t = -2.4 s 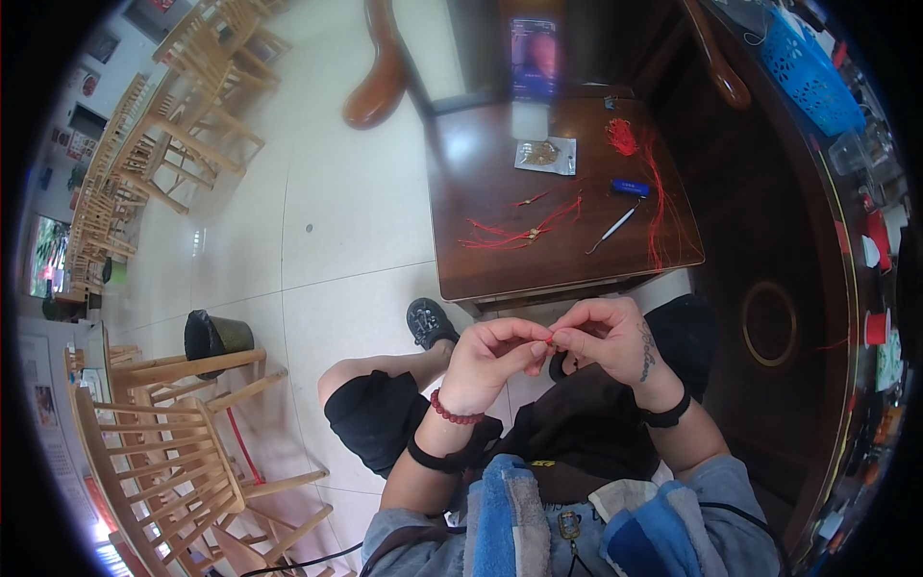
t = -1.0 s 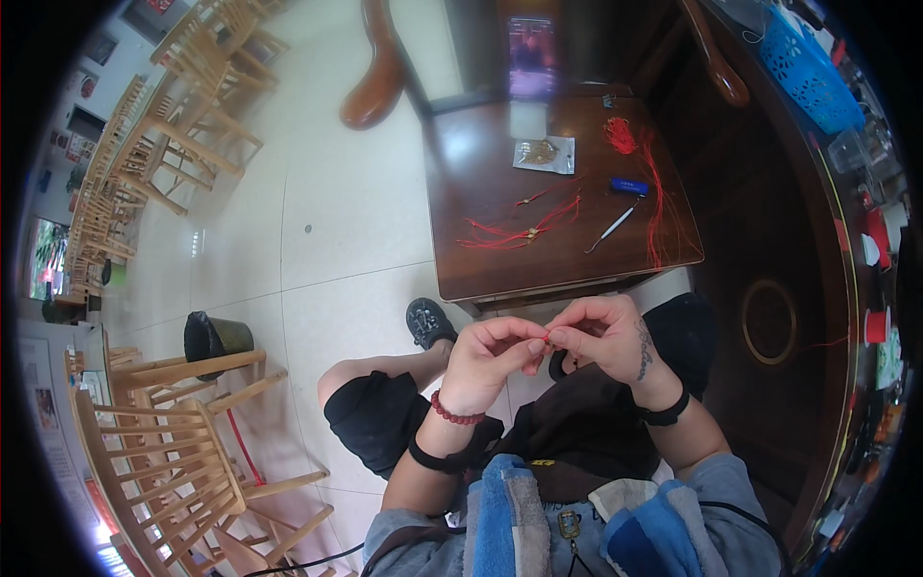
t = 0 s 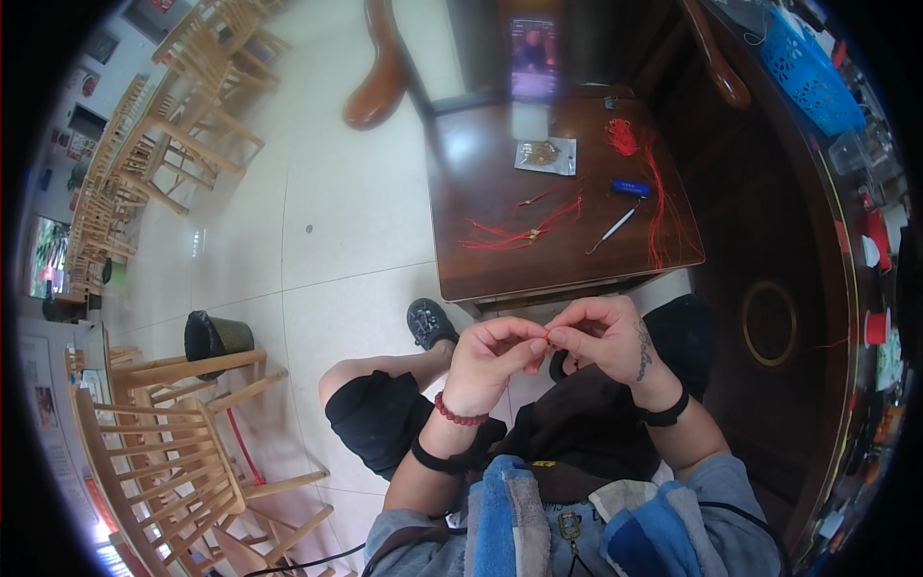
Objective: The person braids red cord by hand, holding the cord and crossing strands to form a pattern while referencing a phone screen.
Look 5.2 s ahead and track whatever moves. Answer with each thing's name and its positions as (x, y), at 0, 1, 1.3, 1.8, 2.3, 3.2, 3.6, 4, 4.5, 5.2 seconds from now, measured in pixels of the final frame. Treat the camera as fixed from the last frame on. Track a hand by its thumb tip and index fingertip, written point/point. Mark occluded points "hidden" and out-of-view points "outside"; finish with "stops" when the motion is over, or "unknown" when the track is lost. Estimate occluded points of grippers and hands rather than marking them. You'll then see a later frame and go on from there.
short red braided cord: (547, 338) (549, 325) (535, 312) (534, 321) (537, 315) (543, 327) (545, 330) (557, 331) (551, 332) (531, 316)
left hand: (536, 340)/(543, 331) (544, 331)/(551, 325) (519, 306)/(527, 304) (520, 314)/(530, 311) (523, 312)/(528, 307) (537, 335)/(540, 325) (532, 336)/(537, 326) (540, 345)/(544, 339) (540, 336)/(546, 329) (513, 317)/(518, 307)
right hand: (556, 332)/(549, 328) (554, 322)/(549, 313) (566, 313)/(562, 301) (546, 341)/(533, 336) (541, 364)/(542, 333) (554, 325)/(546, 313) (560, 325)/(559, 316) (578, 286)/(577, 277) (549, 307)/(547, 298) (559, 337)/(559, 336)

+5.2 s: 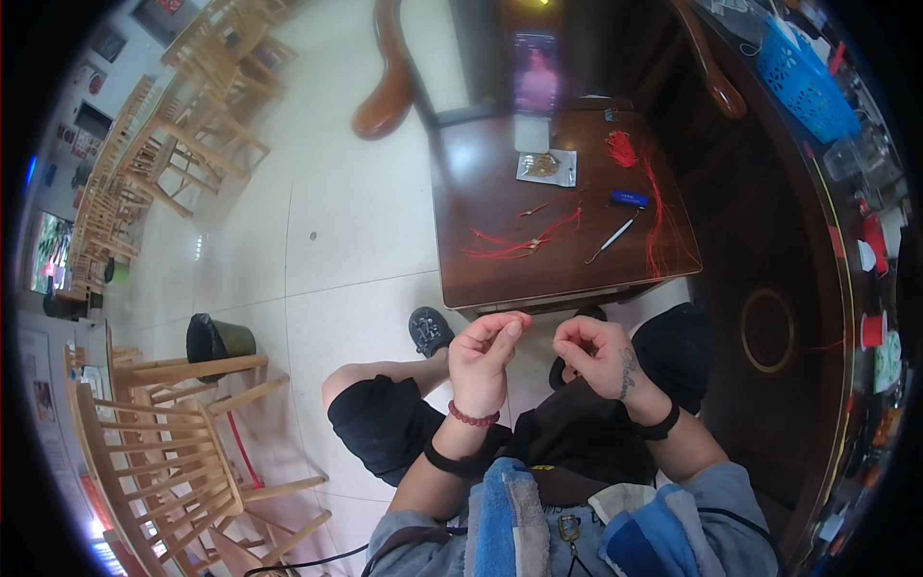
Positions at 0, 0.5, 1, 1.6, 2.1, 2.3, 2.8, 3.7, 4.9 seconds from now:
short red braided cord: (531, 322) (539, 330) (546, 328) (552, 328) (558, 337) (551, 333) (504, 296) (504, 279) (557, 352)
left hand: (514, 323)/(518, 313) (527, 331)/(536, 324) (529, 334)/(534, 328) (529, 334)/(534, 330) (538, 343)/(540, 341) (526, 340)/(522, 337) (494, 295)/(489, 296) (498, 279)/(496, 280) (533, 368)/(535, 361)
right hand: (558, 342)/(559, 342) (544, 335)/(537, 320) (567, 304)/(563, 299) (586, 297)/(581, 300) (585, 313)/(587, 315) (579, 310)/(581, 310) (594, 218)/(591, 205) (582, 120)/(570, 89) (595, 312)/(572, 305)

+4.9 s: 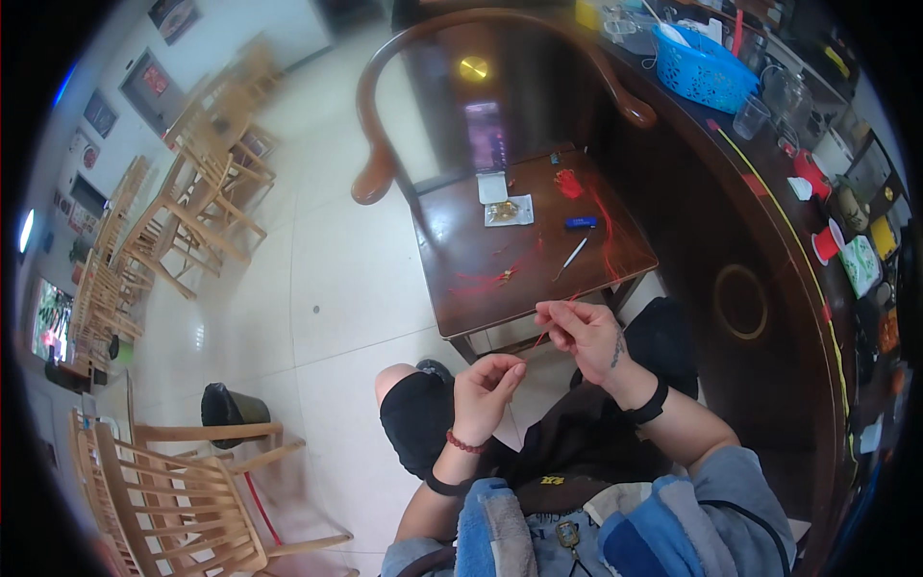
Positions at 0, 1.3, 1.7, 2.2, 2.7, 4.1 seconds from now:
short red braided cord: (535, 345) (531, 220) (534, 218) (530, 218) (524, 218) (520, 260)
left hand: (519, 364)/(520, 360) (497, 241)/(502, 222) (497, 235)/(505, 220) (495, 234)/(505, 220) (496, 236)/(506, 222) (514, 266)/(515, 256)
right hand: (556, 302)/(538, 304) (535, 217)/(531, 219) (537, 219)/(536, 218) (531, 218)/(532, 214) (527, 214)/(528, 214) (525, 257)/(521, 264)

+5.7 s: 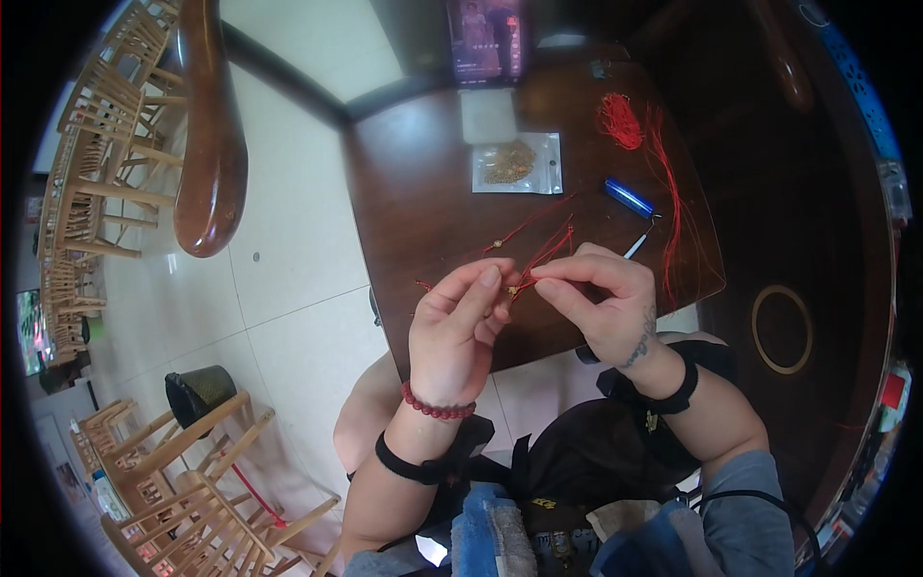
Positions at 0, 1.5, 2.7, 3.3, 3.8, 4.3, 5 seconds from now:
left hand: (486, 269)/(502, 257) (509, 280)/(509, 263) (512, 283)/(533, 266) (519, 284)/(535, 268) (523, 284)/(538, 271) (521, 286)/(535, 271) (518, 285)/(527, 267)

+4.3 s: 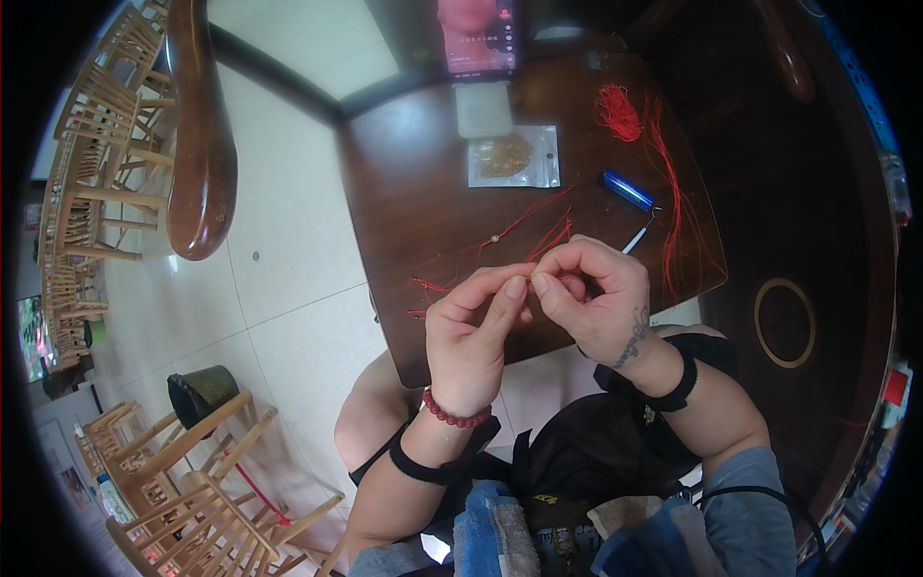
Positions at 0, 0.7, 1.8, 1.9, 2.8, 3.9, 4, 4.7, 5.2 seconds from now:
short red braided cord: (529, 277) (523, 273) (518, 276) (521, 278) (526, 278) (516, 255) (516, 257) (520, 258) (518, 266)
left hand: (518, 282)/(532, 266) (515, 281)/(524, 262) (514, 283)/(515, 274) (515, 284)/(515, 276) (509, 282)/(513, 265) (488, 265)/(503, 252) (486, 263)/(502, 250) (481, 260)/(501, 244) (490, 262)/(506, 254)
right hand: (540, 275)/(546, 271) (540, 273)/(538, 265) (535, 280)/(535, 268) (534, 280)/(535, 270) (539, 275)/(531, 277) (551, 250)/(531, 233) (553, 252)/(531, 234) (558, 247)/(546, 233) (534, 269)/(534, 258)

